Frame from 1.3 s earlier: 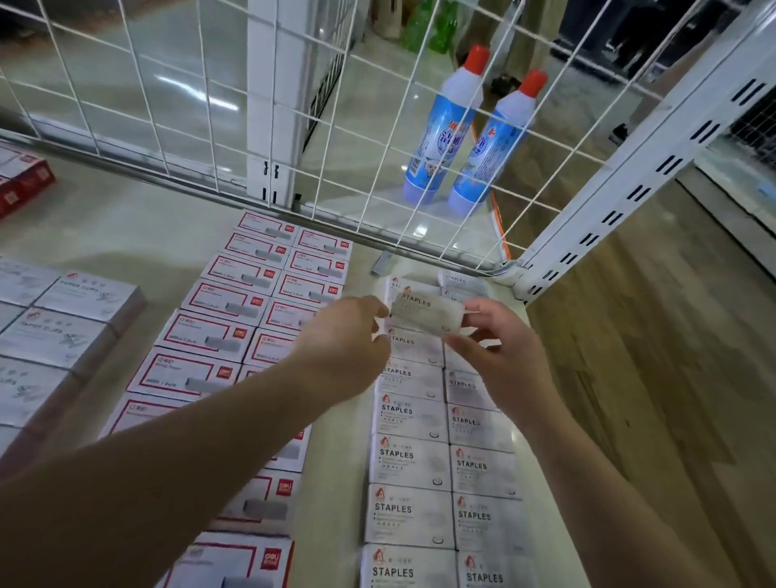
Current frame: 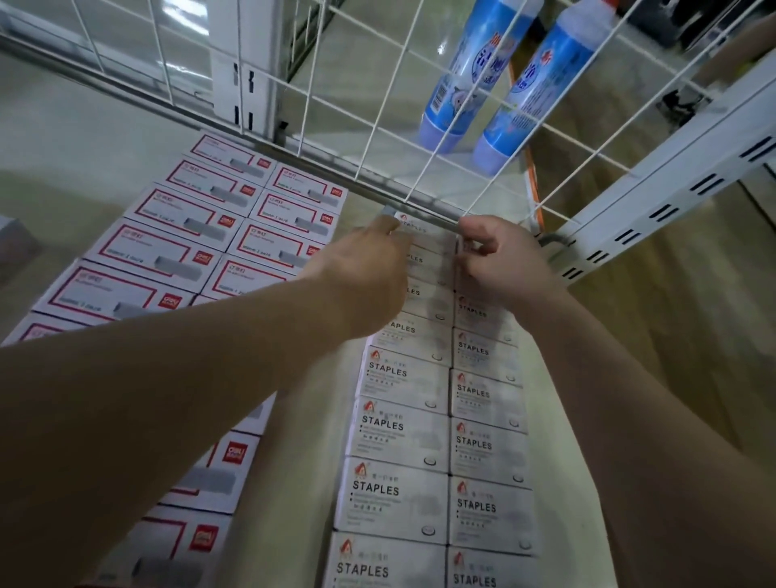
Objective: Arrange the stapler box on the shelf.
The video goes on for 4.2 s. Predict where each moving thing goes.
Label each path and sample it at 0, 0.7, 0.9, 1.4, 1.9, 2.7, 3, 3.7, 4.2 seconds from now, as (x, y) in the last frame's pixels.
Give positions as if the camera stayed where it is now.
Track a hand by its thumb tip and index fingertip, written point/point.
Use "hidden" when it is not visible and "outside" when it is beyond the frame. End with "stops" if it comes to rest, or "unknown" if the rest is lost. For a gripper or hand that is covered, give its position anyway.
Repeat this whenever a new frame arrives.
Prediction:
white staples box: (427, 257) (433, 255) (434, 254) (434, 252) (408, 265) stops
grey metal staple strip: (388, 213) (388, 213) (388, 213) (388, 213) (388, 213) (375, 213) (359, 208) (321, 303) (268, 509)
left hand: (397, 257)/(412, 228) (402, 261)/(408, 234) (407, 262)/(410, 238) (408, 268)/(414, 236) (335, 238)/(354, 213) (273, 263)/(295, 232) (273, 275)/(292, 243) (238, 300)/(286, 258) (217, 353)/(272, 302)
right hand: (457, 251)/(450, 218) (462, 253)/(465, 226) (459, 254)/(465, 227) (468, 259)/(456, 244) (418, 247)/(413, 218) (386, 251)/(369, 217) (367, 247)/(350, 215) (332, 314)/(324, 309) (304, 417)/(301, 379)

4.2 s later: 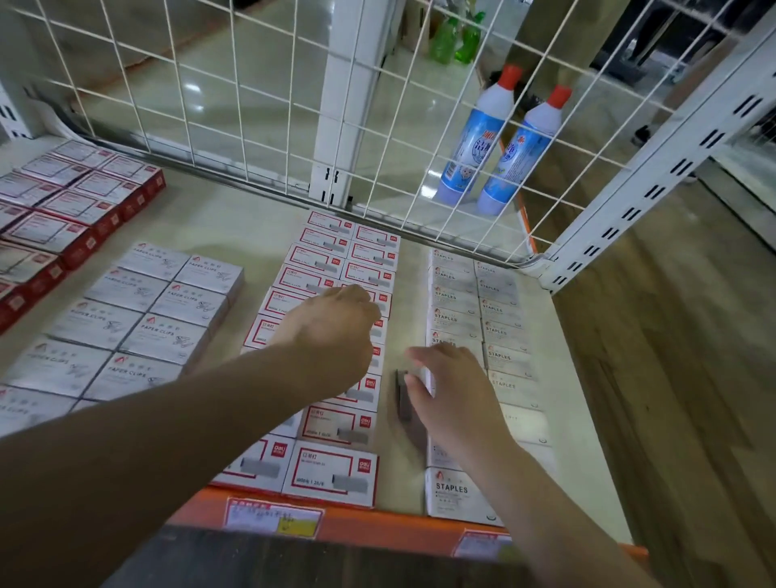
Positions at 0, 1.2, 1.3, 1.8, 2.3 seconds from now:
grey metal staple strip: (404, 394) (397, 427) (396, 429) (390, 446) (390, 447)
left hand: (363, 325)/(381, 300) (358, 339)/(377, 315) (359, 339)/(377, 314) (360, 343)/(380, 319) (370, 346)/(386, 325)
right hand: (408, 359)/(399, 344) (372, 431)/(381, 397) (371, 435)/(380, 401) (375, 455)/(372, 408) (378, 451)/(377, 406)

